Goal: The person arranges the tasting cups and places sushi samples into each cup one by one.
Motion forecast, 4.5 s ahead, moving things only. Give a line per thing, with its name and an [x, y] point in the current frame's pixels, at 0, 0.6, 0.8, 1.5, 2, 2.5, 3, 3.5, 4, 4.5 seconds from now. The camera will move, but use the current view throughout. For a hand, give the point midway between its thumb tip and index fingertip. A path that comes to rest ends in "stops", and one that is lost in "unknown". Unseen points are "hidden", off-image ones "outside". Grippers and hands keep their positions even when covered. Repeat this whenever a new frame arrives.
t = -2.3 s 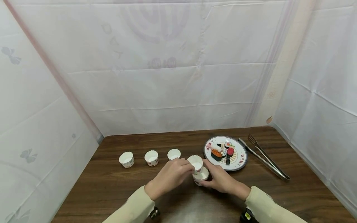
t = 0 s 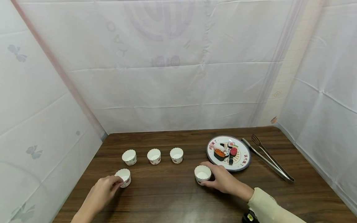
left hand: [117, 186] [117, 186] [117, 186] [126, 172] [143, 166] [169, 163] [192, 171] [195, 179] stops

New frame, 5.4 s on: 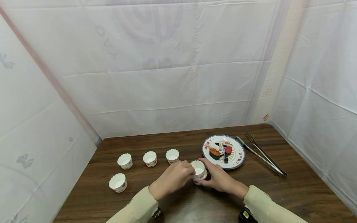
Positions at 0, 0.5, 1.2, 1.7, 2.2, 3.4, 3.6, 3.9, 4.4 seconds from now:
white paper tasting cup: [198, 168] [183, 165] [157, 166] [148, 169] [147, 172] [147, 177] stops
left hand: [189, 177] [176, 172] [149, 175] [140, 177] [140, 181] [141, 186] [140, 186] [141, 185] [148, 176]

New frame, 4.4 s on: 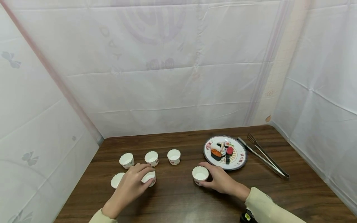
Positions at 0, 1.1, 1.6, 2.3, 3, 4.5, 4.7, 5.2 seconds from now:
white paper tasting cup: hidden hidden [202, 173] [202, 173] [202, 173] [191, 164] [186, 164] [176, 169]
left hand: [150, 176] [190, 178] [194, 180] [193, 182] [193, 182] [185, 173] [180, 173] [170, 177]

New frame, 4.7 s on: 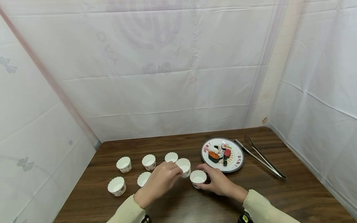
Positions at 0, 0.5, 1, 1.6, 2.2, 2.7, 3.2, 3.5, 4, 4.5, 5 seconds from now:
white paper tasting cup: [184, 167] [174, 172] [172, 177] [173, 180] stops
white paper tasting cup: [198, 179] [198, 179] [198, 179] [197, 178] [191, 171] stops
left hand: [178, 176] [168, 180] [166, 185] [166, 189] [166, 190] [166, 190] [168, 185] [162, 180] [138, 177] [126, 176] [116, 179]
right hand: [192, 177] [192, 177] [192, 177] [190, 177] [185, 171] [183, 169] [184, 166] [190, 166] [214, 159] [233, 155] [243, 156]

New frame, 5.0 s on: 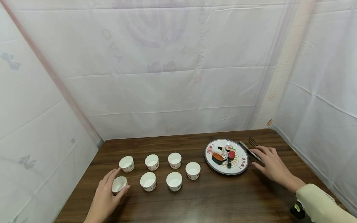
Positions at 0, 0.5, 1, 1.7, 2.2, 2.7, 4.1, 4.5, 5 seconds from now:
metal tongs: [257, 155] [257, 155] [260, 158] [261, 158] [261, 158] [261, 155] [253, 150] stops
right hand: [248, 158] [254, 159] [257, 160] [259, 160] [258, 160] [261, 157] [255, 155] stops

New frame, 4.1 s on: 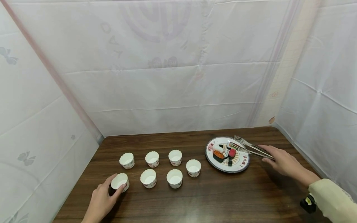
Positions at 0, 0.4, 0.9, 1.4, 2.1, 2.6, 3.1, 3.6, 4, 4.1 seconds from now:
metal tongs: [256, 150] [255, 149] [253, 148] [252, 149] [252, 148] [252, 144] [240, 143] [222, 145] [204, 147] [199, 148]
small pink-centered sushi roll: [230, 146] [230, 146] [230, 146] [230, 145] [230, 145] [231, 141] [219, 141] [201, 145] [184, 148] [179, 150]
right hand: [257, 153] [256, 152] [254, 152] [254, 153] [255, 152] [255, 147] [244, 146] [226, 147] [209, 149] [204, 150]

